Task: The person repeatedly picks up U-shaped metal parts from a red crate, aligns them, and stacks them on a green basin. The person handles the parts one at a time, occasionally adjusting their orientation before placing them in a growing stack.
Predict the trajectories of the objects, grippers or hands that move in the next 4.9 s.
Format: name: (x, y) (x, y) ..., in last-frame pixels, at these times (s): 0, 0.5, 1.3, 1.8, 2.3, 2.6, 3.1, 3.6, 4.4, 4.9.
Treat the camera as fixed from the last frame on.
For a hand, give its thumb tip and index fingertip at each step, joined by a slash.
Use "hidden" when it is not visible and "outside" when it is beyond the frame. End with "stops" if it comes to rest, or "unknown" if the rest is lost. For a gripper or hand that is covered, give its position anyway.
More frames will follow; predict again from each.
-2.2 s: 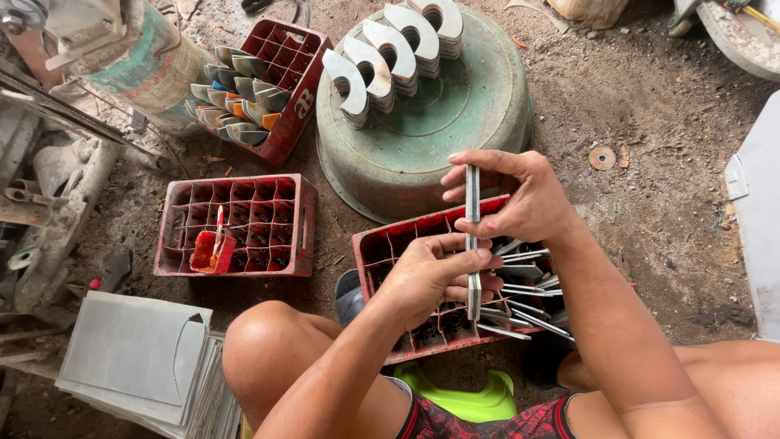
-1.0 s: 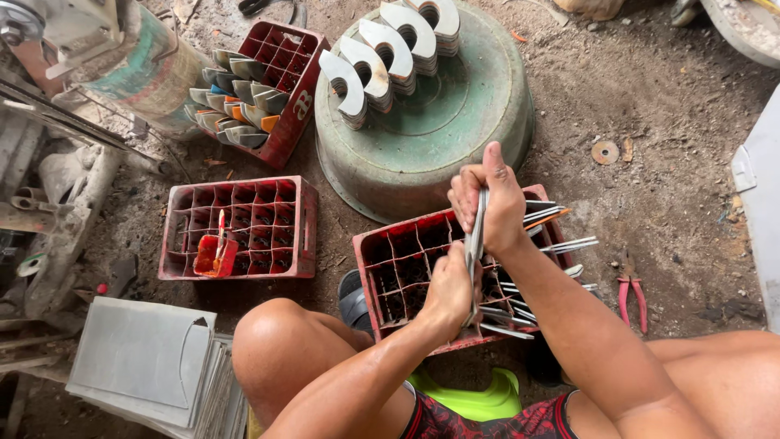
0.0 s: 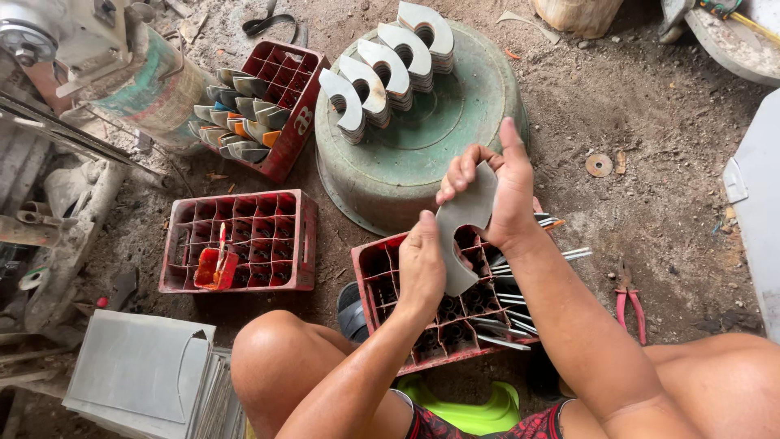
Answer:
grey U-shaped metal plates (first bunch): (461, 222) (461, 241) (419, 52) (409, 45) (406, 43) (418, 46) stops
grey U-shaped metal plates (second bunch): hidden hidden hidden hidden hidden hidden hidden hidden (517, 297) (531, 284)
left hand: (421, 217)/(453, 244) (436, 229)/(458, 259) (457, 263)/(425, 254) unknown
right hand: (520, 122)/(482, 180) (510, 139)/(473, 186) (425, 54)/(430, 44) (419, 53)/(421, 45) (413, 52)/(420, 38) (463, 40)/(472, 33) (540, 194)/(543, 187) (539, 305)/(538, 297) (523, 352)/(525, 344) (563, 268)/(570, 256)

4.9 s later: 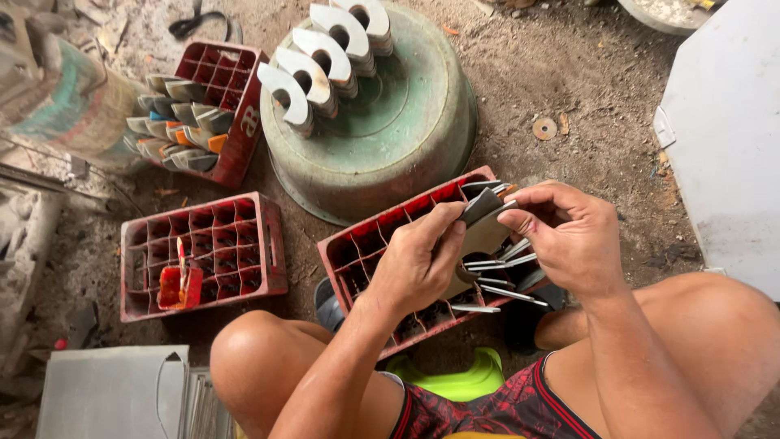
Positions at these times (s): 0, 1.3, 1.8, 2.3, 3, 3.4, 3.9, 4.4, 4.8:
grey U-shaped metal plates (second bunch): (475, 234) (451, 235) (464, 242) (460, 240) (473, 242) (467, 239) (461, 233) (469, 240) (466, 262)
left hand: (459, 227)/(464, 210) (445, 220)/(456, 201) (473, 249)/(467, 238) (470, 249)/(486, 239) (470, 250)/(493, 242) (463, 244)/(487, 240) (459, 242)/(475, 241) (471, 252)/(485, 257) (454, 244)/(467, 283)
right hand: (502, 215)/(507, 203) (470, 184)/(473, 175) (487, 186)/(476, 172) (460, 240)/(460, 148) (474, 235)/(477, 149) (472, 232)/(475, 146) (471, 196)/(459, 150) (500, 149)/(469, 168) (497, 152)/(477, 199)

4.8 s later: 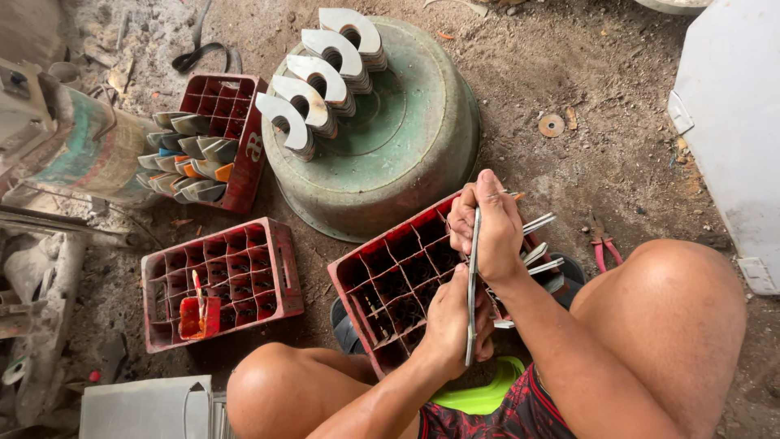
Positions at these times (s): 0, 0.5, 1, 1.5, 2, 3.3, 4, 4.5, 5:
grey U-shaped metal plates (second bunch): (472, 283) (400, 245) (355, 233) (442, 238) (432, 249) (453, 254) (457, 258) (462, 271) (467, 270)
single grey U-shaped metal plate: hidden (487, 325) (475, 325) (510, 300) (508, 256) (467, 256) (461, 260) (464, 274) (468, 274)
left hand: (459, 263)/(475, 303) (381, 232)/(416, 252) (367, 233)/(386, 230) (443, 258)/(449, 260) (445, 259)/(465, 255) (463, 261)/(468, 242) (464, 264)/(467, 240) (472, 272)/(478, 266) (474, 277)/(480, 263)
right hand: (493, 172)/(477, 219) (480, 239)/(487, 227) (499, 311)/(490, 311) (558, 282)/(539, 232) (509, 206)/(504, 188) (459, 230)/(456, 192) (455, 237)/(452, 198) (462, 273)/(453, 180) (471, 262)/(453, 185)

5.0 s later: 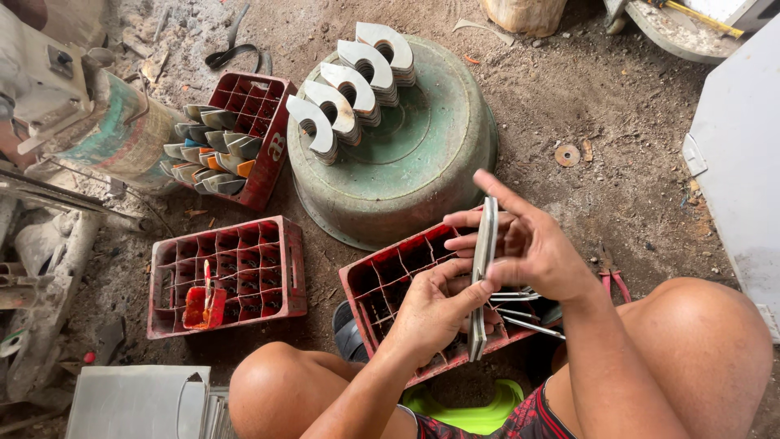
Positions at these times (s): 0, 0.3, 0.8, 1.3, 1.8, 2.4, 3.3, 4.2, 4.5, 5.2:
grey U-shaped metal plates (second bunch): (480, 276) (481, 279) (478, 275) (485, 270) (477, 263) (485, 258) (432, 217) (357, 61) (359, 60) (369, 62)
single grey U-shaped metal plate: (485, 276) (486, 279) (483, 275) (488, 270) (480, 263) (485, 258) (430, 217) (354, 61) (356, 60) hidden
left hand: (486, 284)/(492, 271) (488, 284)/(493, 273) (464, 259)/(486, 298) (461, 265)/(476, 304) (438, 252)/(471, 302) (467, 252)/(474, 277) (393, 248)/(401, 252) unknown
right hand: (487, 266)/(474, 193) (485, 234)/(468, 219) (505, 207)/(482, 214) (535, 178)/(491, 223) (551, 176)/(496, 232) (553, 173)/(499, 220) (423, 240)/(422, 208) (353, 90)/(359, 81) (354, 88)/(360, 80) (367, 94)/(378, 85)

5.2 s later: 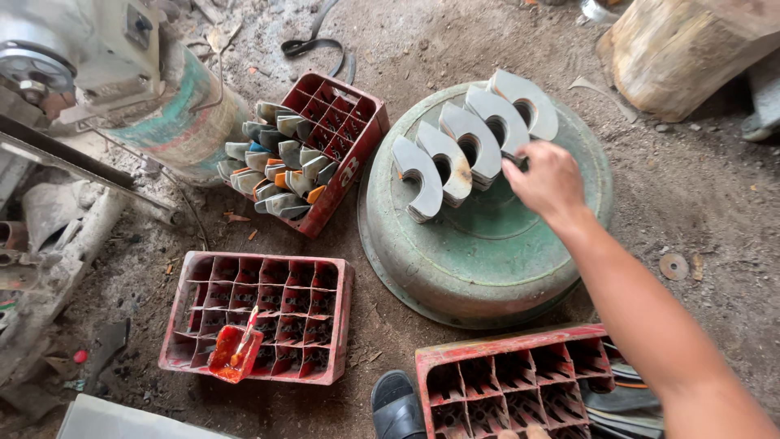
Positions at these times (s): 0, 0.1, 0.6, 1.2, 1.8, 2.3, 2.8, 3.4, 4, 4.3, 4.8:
left hand: outside/(502, 420) outside/(505, 420) outside outside outside outside (626, 428)/(607, 401) outside outside outside outside
right hand: (506, 165)/(519, 156) (535, 193)/(547, 185) (736, 376)/(737, 361) outside outside outside outside outside/(715, 430) outside outside/(775, 432) outside

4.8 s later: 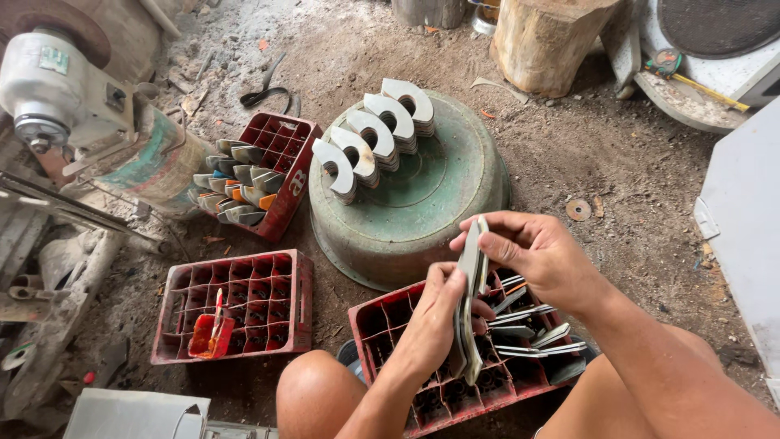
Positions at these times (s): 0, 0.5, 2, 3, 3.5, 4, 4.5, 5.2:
grey U-shaped metal plates (third bunch): (464, 299) (463, 288) (480, 288) (480, 258) (477, 267) (479, 272) (498, 294) (473, 276)
stained U-shaped metal plate: (473, 296) (469, 288) (485, 289) (485, 258) (480, 267) (481, 272) (502, 294) (475, 276)
left hand: (459, 272)/(470, 271) (475, 293)/(485, 290) (487, 292)/(489, 289) (454, 271)/(483, 297) (439, 260)/(481, 296) (435, 268)/(483, 295) (484, 278)/(498, 312) (450, 269)/(472, 297)
right hand: (482, 239)/(463, 232) (467, 282)/(462, 200) (475, 243)/(466, 236) (535, 170)/(486, 214) (538, 172)/(483, 216) (531, 173)/(484, 220) (537, 166)/(509, 227) (509, 183)/(476, 217)

